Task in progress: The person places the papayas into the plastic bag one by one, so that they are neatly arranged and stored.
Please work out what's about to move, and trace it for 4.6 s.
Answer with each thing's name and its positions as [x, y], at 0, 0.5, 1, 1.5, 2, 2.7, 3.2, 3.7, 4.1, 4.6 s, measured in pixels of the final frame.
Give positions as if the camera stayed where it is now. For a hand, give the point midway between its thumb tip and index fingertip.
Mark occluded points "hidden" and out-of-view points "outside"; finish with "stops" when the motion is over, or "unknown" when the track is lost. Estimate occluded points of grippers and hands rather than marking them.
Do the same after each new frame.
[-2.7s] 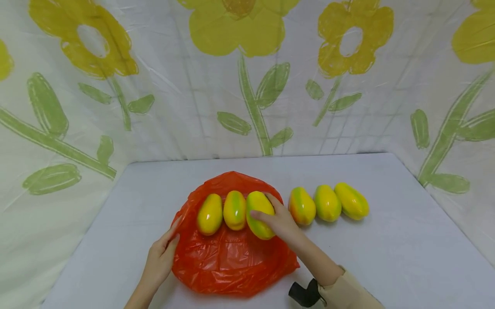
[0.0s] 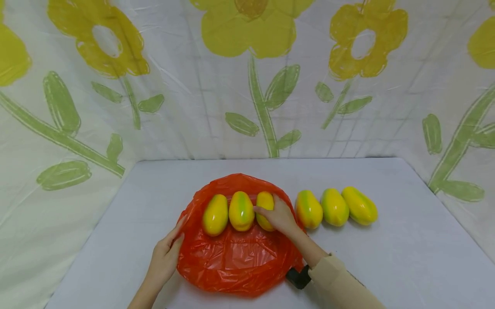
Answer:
right hand: [259, 200] [266, 205] [282, 204] [297, 205] [321, 195] [362, 184] [375, 190] [367, 190] [363, 190] [359, 192]

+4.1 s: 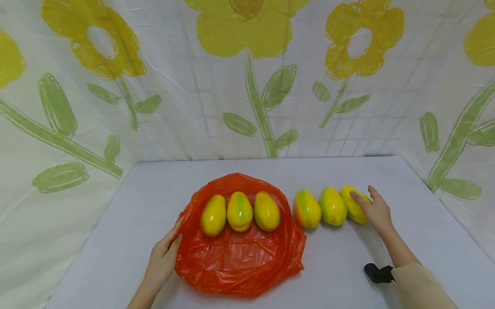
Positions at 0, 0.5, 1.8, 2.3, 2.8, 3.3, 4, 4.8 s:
long yellow papaya: [357, 204] [356, 205] hidden [363, 207] [368, 207] [369, 206] [360, 208] [343, 214]

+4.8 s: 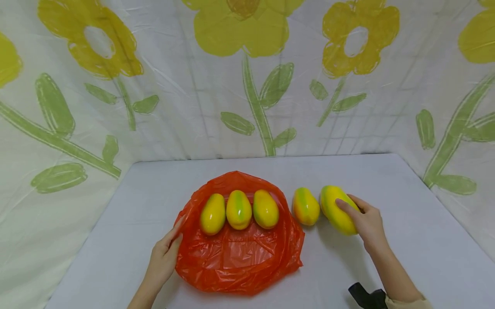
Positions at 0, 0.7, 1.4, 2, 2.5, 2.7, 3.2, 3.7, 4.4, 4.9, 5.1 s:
long yellow papaya: [341, 210] [325, 217] [285, 231] [243, 246] [225, 250] [220, 252] [216, 253] [212, 249] [208, 248] [206, 249] [204, 249]
right hand: [341, 197] [322, 205] [280, 215] [238, 227] [221, 232] [218, 235] [214, 237] [212, 233] [209, 234] stops

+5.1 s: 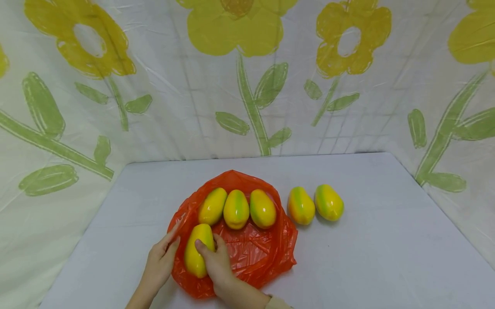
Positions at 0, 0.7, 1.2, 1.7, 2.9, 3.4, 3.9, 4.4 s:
right hand: [202, 236] [202, 234] [210, 234] [223, 230] [301, 192] [341, 178] [340, 179] [334, 187]

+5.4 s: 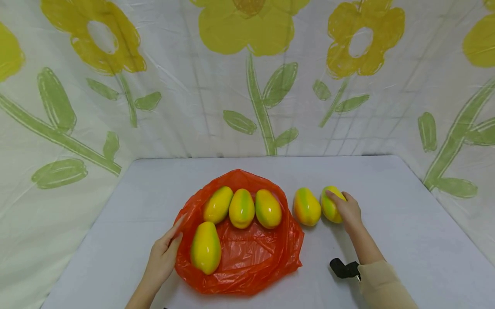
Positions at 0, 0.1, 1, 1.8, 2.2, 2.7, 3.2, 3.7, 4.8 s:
green-striped yellow papaya: [333, 204] [333, 204] [334, 205] [338, 205] [338, 203] [333, 202] [313, 210] [293, 222] [248, 249]
right hand: [334, 192] [334, 192] [333, 194] [338, 191] [337, 189] [331, 187] [311, 195] [288, 205] [244, 229]

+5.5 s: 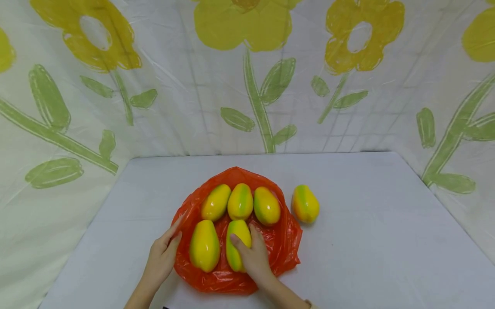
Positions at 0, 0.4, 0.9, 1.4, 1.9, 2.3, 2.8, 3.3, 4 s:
right hand: [238, 228] [236, 228] [234, 228] [239, 226] [245, 223] [253, 219] [264, 211] [285, 200] [309, 189]

